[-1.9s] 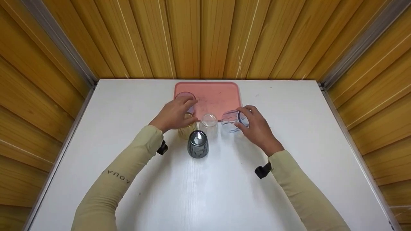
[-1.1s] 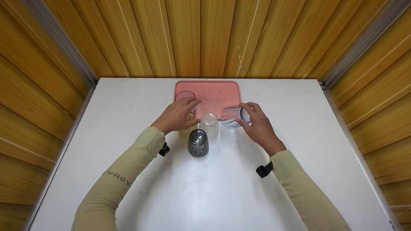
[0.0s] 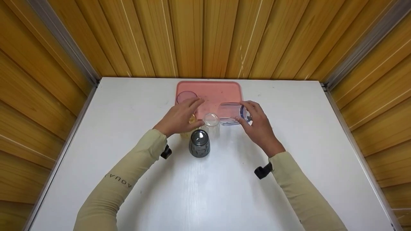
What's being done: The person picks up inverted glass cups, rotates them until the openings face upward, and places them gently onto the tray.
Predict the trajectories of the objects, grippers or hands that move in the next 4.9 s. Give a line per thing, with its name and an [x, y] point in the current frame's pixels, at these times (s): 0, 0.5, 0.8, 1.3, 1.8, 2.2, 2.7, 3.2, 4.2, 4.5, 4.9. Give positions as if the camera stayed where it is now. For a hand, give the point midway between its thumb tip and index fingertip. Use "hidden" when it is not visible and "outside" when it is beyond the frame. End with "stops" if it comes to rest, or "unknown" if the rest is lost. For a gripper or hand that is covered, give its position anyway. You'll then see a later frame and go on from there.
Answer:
blue-tinted glass cup: [232, 114] [230, 113] [229, 113] [227, 113] [225, 113] [223, 113] [221, 113] [220, 114] [219, 116] stops
left hand: [209, 114] [210, 115] [211, 115] [213, 116] [215, 116] [217, 115] [218, 116] [217, 117] [216, 118] [216, 119] [217, 121]
right hand: [240, 112] [239, 112] [238, 111] [238, 110] [237, 110] [237, 109] [237, 109] [235, 110] [230, 114] [228, 117] [226, 120]

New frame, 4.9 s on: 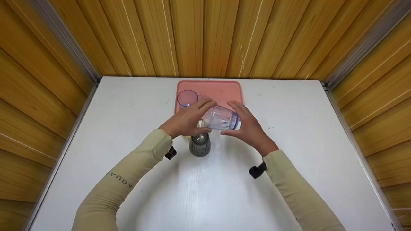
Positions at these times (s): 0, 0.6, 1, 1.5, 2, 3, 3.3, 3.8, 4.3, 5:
blue-tinted glass cup: [221, 118] [221, 119] [220, 120] [220, 119] [220, 118] [220, 117] [219, 116] [216, 113] [212, 109] [209, 104]
left hand: [218, 120] [219, 120] [219, 122] [219, 121] [222, 117] [224, 117] [224, 117] [220, 114] [216, 111] [213, 107]

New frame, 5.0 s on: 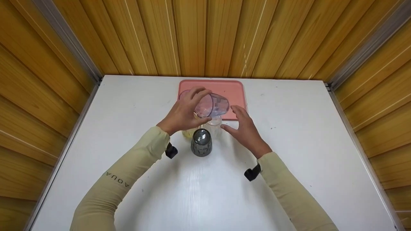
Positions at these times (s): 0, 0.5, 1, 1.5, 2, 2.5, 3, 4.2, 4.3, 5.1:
blue-tinted glass cup: [211, 105] [209, 102] [205, 99] [202, 96] [198, 95] [194, 93] [192, 91] [184, 86] stops
left hand: [215, 108] [213, 104] [210, 101] [208, 99] [205, 97] [202, 94] [200, 93] [192, 87] [191, 86] [192, 84]
right hand: [230, 118] [227, 119] [225, 119] [221, 120] [219, 120] [217, 119] [215, 119] [211, 120] stops

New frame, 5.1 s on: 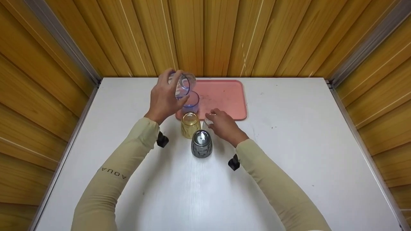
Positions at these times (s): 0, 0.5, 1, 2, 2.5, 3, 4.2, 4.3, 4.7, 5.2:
blue-tinted glass cup: [182, 85] [183, 84] [184, 82] [186, 80] [187, 79] stops
left hand: [190, 86] [191, 84] [192, 82] [196, 80] [197, 80] stops

